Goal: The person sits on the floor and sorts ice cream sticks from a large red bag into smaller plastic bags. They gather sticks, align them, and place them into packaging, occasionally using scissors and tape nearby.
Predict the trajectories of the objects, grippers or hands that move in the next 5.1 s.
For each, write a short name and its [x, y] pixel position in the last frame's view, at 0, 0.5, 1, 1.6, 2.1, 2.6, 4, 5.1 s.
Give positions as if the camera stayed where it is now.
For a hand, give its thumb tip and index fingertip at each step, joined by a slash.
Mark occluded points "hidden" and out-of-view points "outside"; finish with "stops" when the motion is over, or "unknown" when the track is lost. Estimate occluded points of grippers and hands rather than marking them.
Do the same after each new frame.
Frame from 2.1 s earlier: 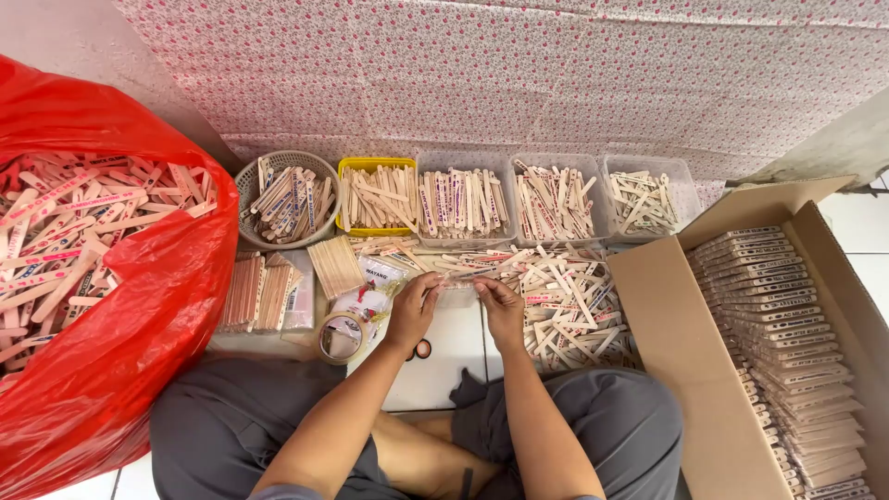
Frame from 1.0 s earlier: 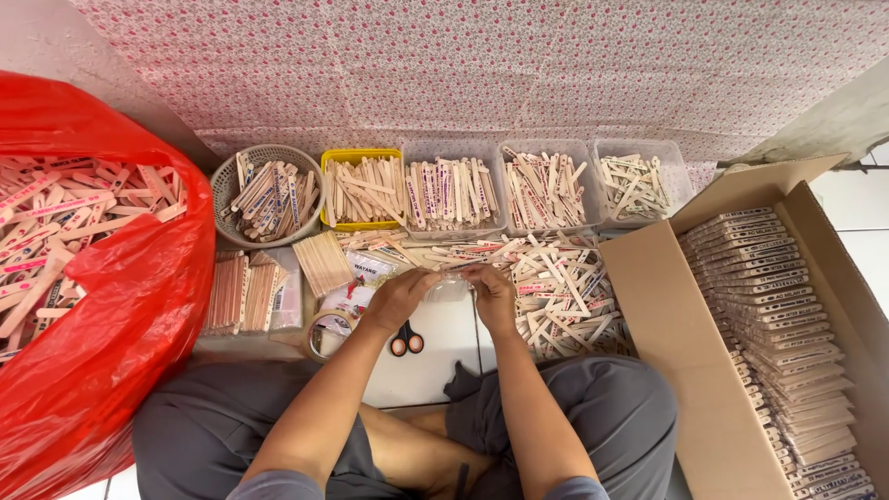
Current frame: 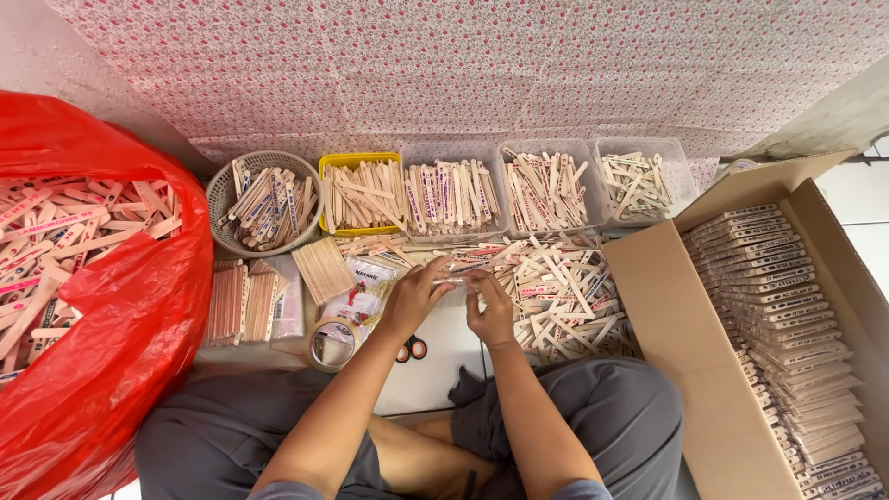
plastic pack of ice cream sticks: [450, 282] [452, 286] [449, 286] [451, 288] [447, 281] [449, 287] [437, 302] [315, 263]
left hand: [454, 287]/[448, 259] [449, 289]/[443, 256] [448, 285]/[442, 261] [451, 289]/[452, 264] [445, 282]/[447, 265] [451, 290]/[452, 277] [437, 293]/[433, 284] [343, 265]/[305, 266]
right hand: [470, 284]/[463, 283] [451, 286]/[454, 281] [440, 289]/[450, 278] [459, 267]/[453, 272] [455, 286]/[452, 291] [449, 282]/[454, 295] [433, 303]/[441, 290] [359, 298]/[363, 284]

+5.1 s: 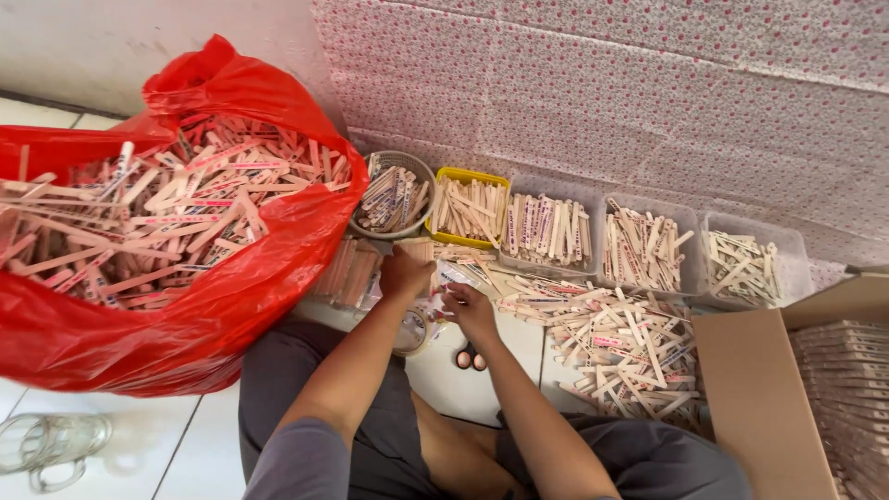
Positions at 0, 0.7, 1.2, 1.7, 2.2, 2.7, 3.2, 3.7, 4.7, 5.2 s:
plastic pack of ice cream sticks: [414, 254] [391, 260] [407, 259] [407, 269] stops
large bunch of ice cream sticks: hidden hidden hidden [553, 313] [595, 319] [693, 306] [623, 296] [619, 293] [595, 293] [551, 272]
left hand: [436, 264]/[402, 255] [409, 261]/[406, 246] [426, 278]/[424, 252] [519, 338]/[520, 299] [555, 331]/[548, 328] [601, 292]/[603, 280] [636, 351]/[627, 273] [613, 328]/[614, 307] [605, 331]/[598, 316] [561, 281]/[548, 273]
right hand: [442, 296]/[446, 285] [610, 326]/[633, 299] [579, 366]/[568, 301] [579, 328]/[569, 308] [616, 336]/[618, 309] [652, 323]/[668, 299] [592, 309]/[601, 288] [631, 314]/[663, 245] [654, 302]/[651, 284] [522, 323]/[541, 300]

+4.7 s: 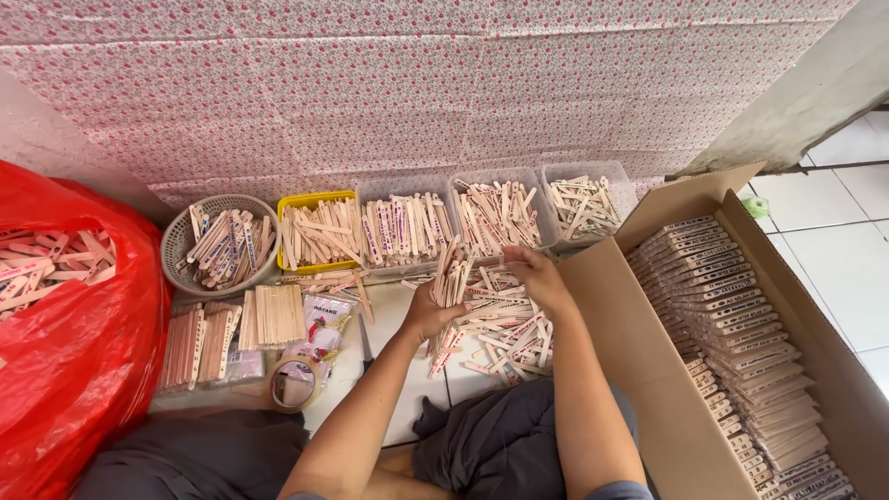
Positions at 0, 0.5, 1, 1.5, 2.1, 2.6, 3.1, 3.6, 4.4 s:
large bunch of ice cream sticks: [451, 278] [407, 271] [301, 258] [301, 268] [254, 283] [274, 282] [391, 281] [396, 287] [411, 294]
left hand: [470, 311]/[461, 298] [417, 278]/[403, 274] [331, 248]/[310, 241] [334, 264]/[313, 257] [284, 269]/[262, 266] [305, 270]/[281, 268] [420, 289]/[402, 284] [414, 297]/[400, 289] [423, 307]/[411, 290]
right hand: [510, 266]/[503, 251] [397, 331]/[412, 300] [427, 365]/[419, 324] [432, 317]/[424, 298] [395, 308]/[392, 301] [432, 325]/[433, 319] [384, 348]/[403, 299] [411, 343]/[412, 288] [389, 296]/[413, 264]

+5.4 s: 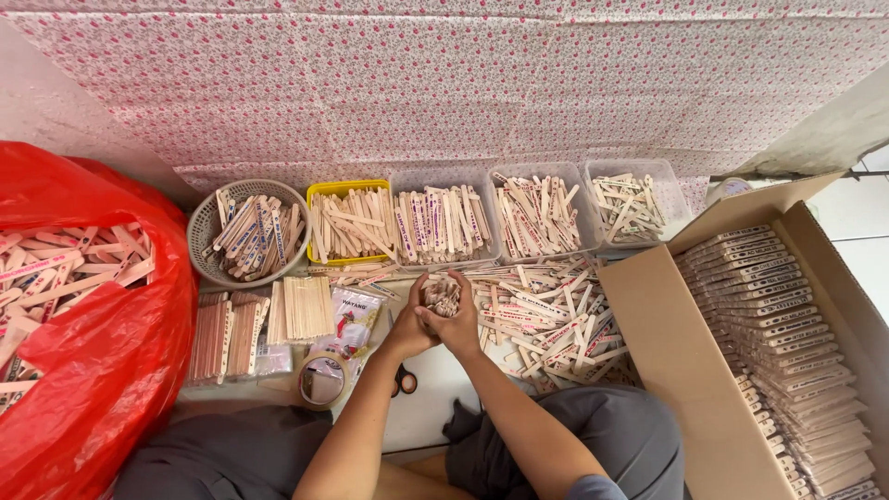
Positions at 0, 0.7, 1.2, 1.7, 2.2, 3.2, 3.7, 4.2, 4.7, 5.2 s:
large bunch of ice cream sticks: [442, 294] [436, 306] [422, 296] [429, 296] [424, 301] [439, 308] [434, 302] [442, 312] [439, 331] [437, 343]
left hand: [445, 343]/[429, 276] [454, 311]/[440, 280] [440, 302]/[428, 285] [442, 303]/[432, 282] [442, 308]/[434, 299] [460, 317]/[446, 295] [459, 306]/[437, 296] [443, 308]/[436, 317] [432, 313]/[420, 307] [431, 305]/[427, 297]
right hand: [417, 311]/[451, 270] [415, 313]/[431, 298] [419, 320]/[454, 265] [450, 306]/[447, 266] [437, 317]/[410, 298] [428, 328]/[436, 288] [419, 332]/[435, 284] [427, 334]/[446, 310] [445, 325]/[445, 317] [454, 309]/[453, 301]

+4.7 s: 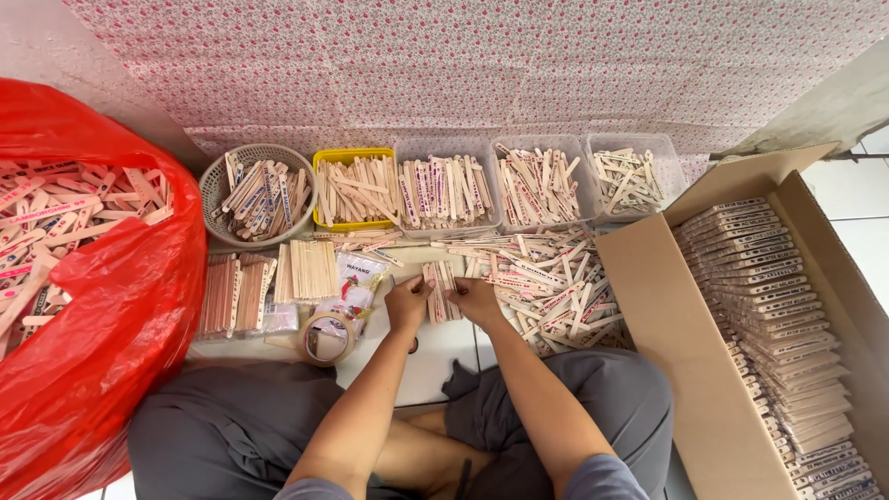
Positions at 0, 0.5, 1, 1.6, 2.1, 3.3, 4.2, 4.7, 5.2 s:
small bunch of ice cream sticks: hidden [455, 262] [437, 259] [445, 259] [433, 256] [437, 255] [430, 252] [427, 253] [417, 256]
left hand: [435, 279]/[423, 275] [434, 269]/[430, 262] [430, 261]/[429, 251] [444, 264]/[441, 252] [434, 262]/[430, 249] [436, 256]/[434, 244] [435, 255]/[426, 247] [435, 253]/[428, 248] [420, 243]/[435, 244]
right hand: [447, 291]/[447, 285] [456, 276]/[455, 268] [441, 275]/[442, 262] [450, 271]/[451, 259] [441, 274]/[442, 255] [449, 267]/[452, 248] [440, 274]/[438, 247] [437, 280]/[435, 253] [426, 284]/[425, 261]

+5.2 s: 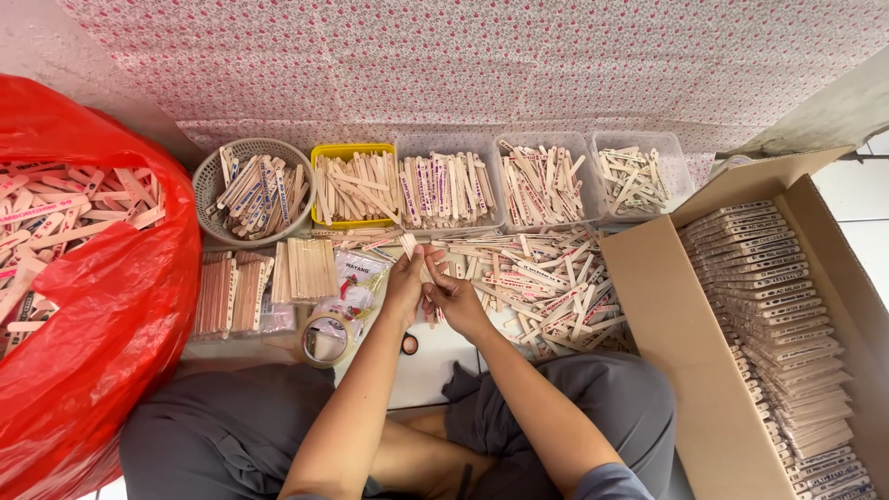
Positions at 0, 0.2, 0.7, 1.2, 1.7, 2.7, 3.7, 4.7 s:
small bunch of ice cream sticks: [415, 258] [397, 264] [400, 278] [410, 271] [414, 263] [414, 259] [412, 263] [404, 255]
small bunch of ice cream sticks: hidden hidden [440, 279] [456, 266] [439, 260] [438, 259] [440, 262] [443, 255]
left hand: [420, 246]/[434, 246] [391, 246]/[402, 251] [422, 280]/[403, 280] [420, 265]/[420, 274] [442, 266]/[432, 264] [444, 258]/[435, 265] [433, 253]/[431, 256] [419, 246]/[424, 255]
right hand: [425, 288]/[424, 263] [444, 277]/[440, 258] [435, 293]/[449, 283] [456, 277]/[454, 281] [441, 274]/[429, 266] [436, 282]/[435, 259] [439, 277]/[437, 266] [440, 279]/[444, 260]

